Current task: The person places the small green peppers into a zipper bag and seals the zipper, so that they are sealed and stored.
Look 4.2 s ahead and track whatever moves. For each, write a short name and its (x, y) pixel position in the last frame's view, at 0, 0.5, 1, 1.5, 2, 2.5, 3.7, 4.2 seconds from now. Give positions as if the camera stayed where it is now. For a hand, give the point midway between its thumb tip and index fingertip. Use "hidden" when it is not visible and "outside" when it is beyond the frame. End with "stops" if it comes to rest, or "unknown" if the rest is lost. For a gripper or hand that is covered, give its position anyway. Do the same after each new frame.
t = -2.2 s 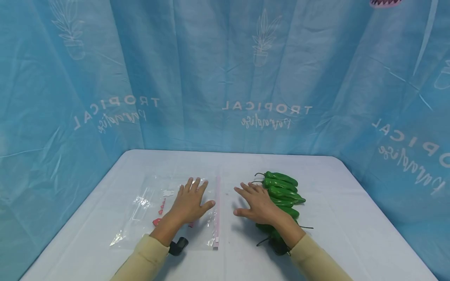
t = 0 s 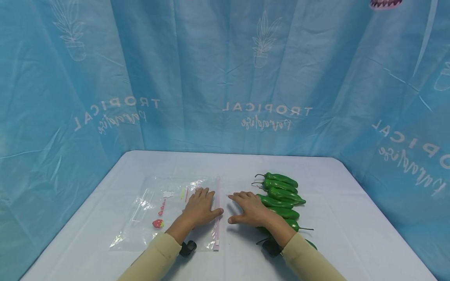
right hand: (224, 207) (224, 207) (223, 208) (223, 208) (222, 210) (222, 210) (216, 209) (213, 208)

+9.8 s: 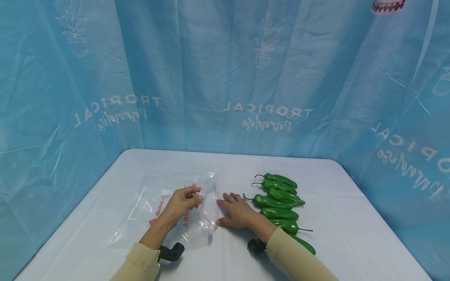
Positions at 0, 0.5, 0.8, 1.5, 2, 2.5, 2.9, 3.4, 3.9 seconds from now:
left hand: (198, 193) (194, 191) (193, 191) (190, 191) (188, 191) (190, 192) stops

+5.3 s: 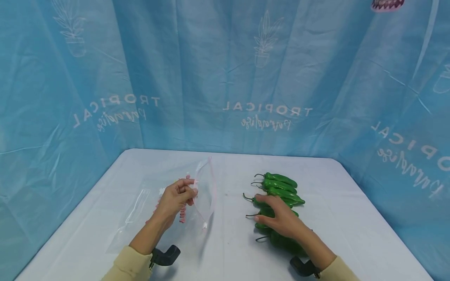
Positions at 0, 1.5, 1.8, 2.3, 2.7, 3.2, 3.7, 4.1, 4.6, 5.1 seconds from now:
green pepper: (288, 243) (288, 243) (288, 243) (291, 242) (291, 243) (291, 243) (293, 241) (287, 231) (277, 210) (266, 197)
right hand: (250, 206) (286, 236) (290, 239) (292, 242) (293, 245) (294, 247) (294, 245) (289, 234) (280, 216) (268, 201)

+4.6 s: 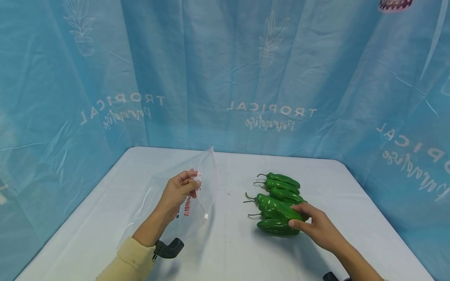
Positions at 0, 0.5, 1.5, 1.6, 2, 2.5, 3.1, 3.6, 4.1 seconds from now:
green pepper: (278, 209) (268, 196) (242, 185) (240, 185) (234, 184) (228, 183) (221, 184) (217, 185) (213, 186)
right hand: (282, 216) (270, 201) (243, 189) (241, 188) (236, 187) (230, 184) (223, 185) (219, 184) (214, 184)

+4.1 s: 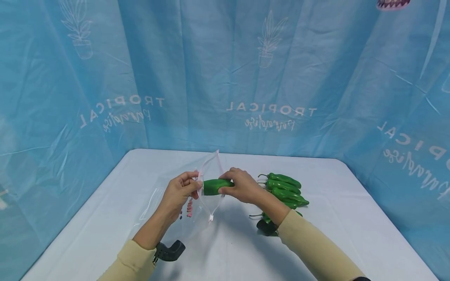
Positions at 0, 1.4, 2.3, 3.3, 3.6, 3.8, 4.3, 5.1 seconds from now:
green pepper: (213, 187) (197, 192) stops
left hand: (196, 179) (193, 177) (192, 174) (191, 171) stops
right hand: (214, 186) (219, 182) (243, 189) (274, 207) (279, 212) (281, 215) (284, 220) (289, 227)

